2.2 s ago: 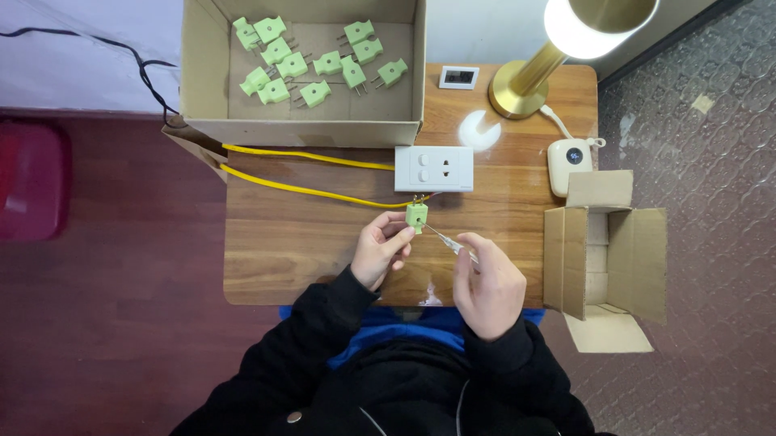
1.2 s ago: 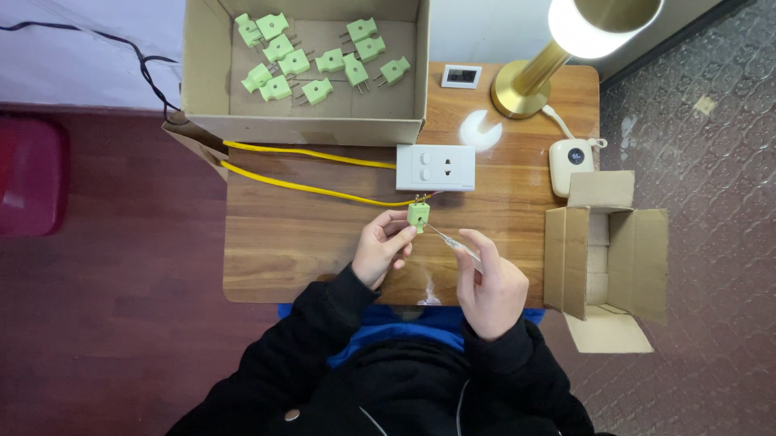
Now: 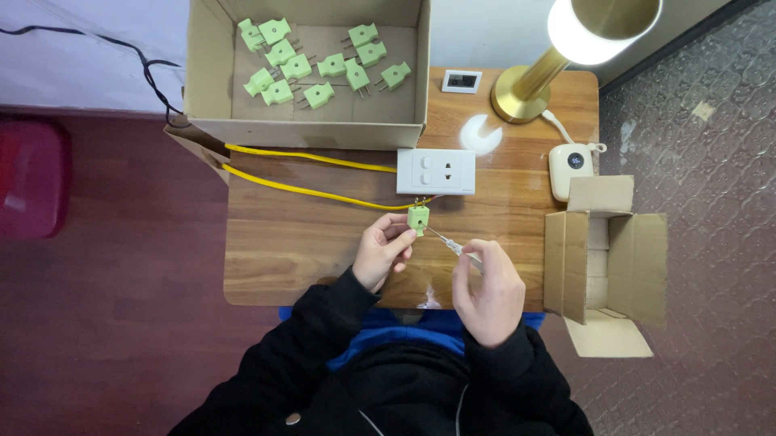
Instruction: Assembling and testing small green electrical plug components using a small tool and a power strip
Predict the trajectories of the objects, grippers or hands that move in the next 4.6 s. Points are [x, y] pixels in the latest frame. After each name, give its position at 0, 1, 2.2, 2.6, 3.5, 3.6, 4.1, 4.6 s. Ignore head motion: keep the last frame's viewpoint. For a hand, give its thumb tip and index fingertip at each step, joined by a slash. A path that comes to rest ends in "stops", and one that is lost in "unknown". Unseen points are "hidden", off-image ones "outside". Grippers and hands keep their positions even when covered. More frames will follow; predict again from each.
clear-handled screwdriver: [455, 247] [455, 247] [453, 246] [455, 244] [456, 250] [480, 242] [502, 225] [497, 221]
right hand: [465, 257]/[463, 252] [462, 254]/[463, 253] [461, 257]/[462, 255] [463, 251]/[466, 256] [471, 251]/[477, 249] [495, 246]/[501, 245] [509, 234]/[520, 240] [501, 229]/[509, 223]

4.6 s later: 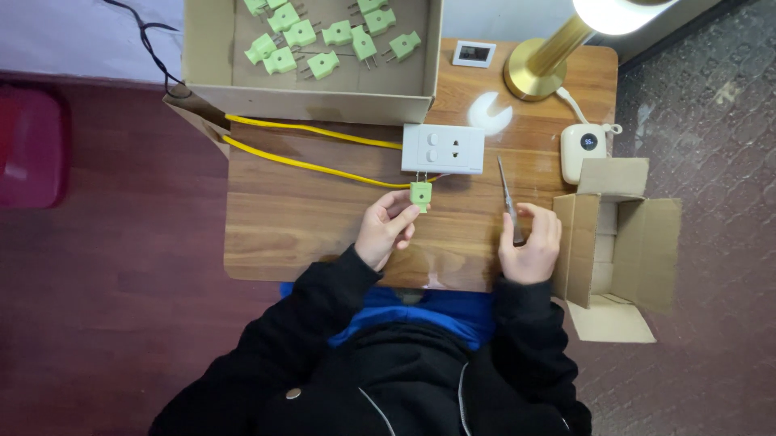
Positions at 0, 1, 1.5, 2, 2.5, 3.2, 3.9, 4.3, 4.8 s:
green electrical plug: [421, 194] hidden hidden [593, 298] stops
green electrical plug: [363, 44] [363, 44] [363, 44] [363, 44] [363, 44] [363, 44] [363, 44] [363, 44] [390, 125]
left hand: [418, 206]/[418, 192] [517, 199]/[525, 195] [529, 189]/[521, 203] unknown
right hand: [509, 214]/[519, 207] [406, 156]/[406, 148] [416, 144]/[414, 136] [475, 166]/[473, 158] [501, 190]/[501, 181] [509, 209]/[509, 200] [528, 208]/[527, 199] [522, 213]/[523, 203] [521, 212]/[522, 202]

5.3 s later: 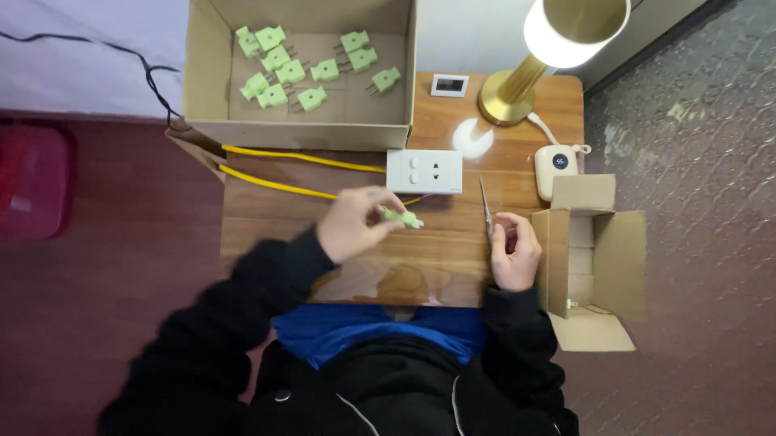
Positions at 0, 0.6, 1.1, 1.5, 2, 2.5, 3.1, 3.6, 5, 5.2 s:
clear-handled screwdriver: [487, 216] [487, 216] [493, 220] [496, 236] [441, 233] [436, 232] [437, 234] stops
green electrical plug: [405, 219] [417, 240] [409, 233] [403, 231] [399, 227] [401, 225] [403, 226] [404, 230] stops
left hand: [404, 225]/[403, 210] [423, 257]/[422, 242] [424, 253]/[419, 235] stops
right hand: [499, 225]/[499, 215] [503, 226]/[502, 218] [491, 233]/[505, 241] [486, 229]/[500, 229] [436, 230]/[442, 222] [433, 230]/[434, 213] [425, 232]/[431, 230] [438, 236]/[429, 236] [419, 251]/[432, 231] [422, 243]/[433, 234]

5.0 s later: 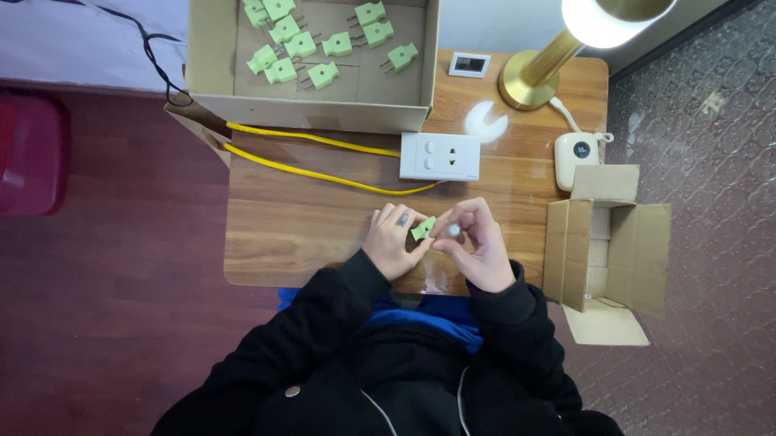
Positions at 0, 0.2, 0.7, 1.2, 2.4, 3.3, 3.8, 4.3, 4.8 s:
right hand: [432, 241]/[445, 221] [434, 233]/[446, 224] [428, 242]/[446, 219] [452, 224]/[436, 209] [453, 224]/[435, 213] [433, 236]/[452, 218] [460, 221]/[437, 209] [437, 232]/[447, 223] [431, 243]/[452, 226]

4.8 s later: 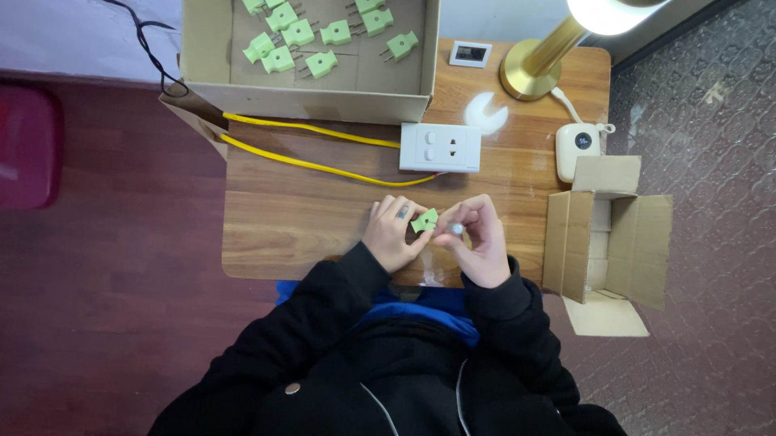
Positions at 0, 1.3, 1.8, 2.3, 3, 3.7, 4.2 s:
clear-handled screwdriver: [449, 226] [445, 219] [477, 225] [513, 201] [509, 192] stops
right hand: [432, 235]/[453, 218] [446, 220]/[439, 207] [481, 233]/[485, 216] [516, 222]/[519, 218] [479, 223]/[475, 211] [465, 211]/[464, 199] [461, 210]/[458, 205]

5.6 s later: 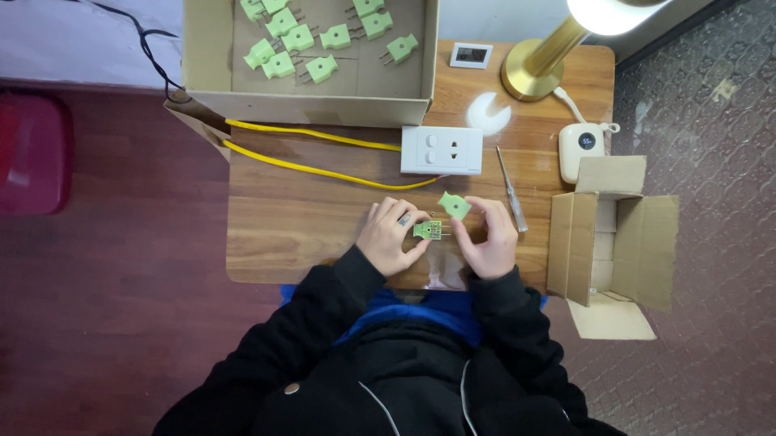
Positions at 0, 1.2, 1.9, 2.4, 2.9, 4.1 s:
small metal plug prong: [443, 226] [443, 226] [443, 226] [442, 226] [443, 227] [457, 210]
right hand: [455, 219]/[467, 200] [458, 215]/[460, 215] [469, 208]/[469, 208] [451, 224]/[452, 220] [447, 225]/[448, 225] [445, 235]/[446, 231]

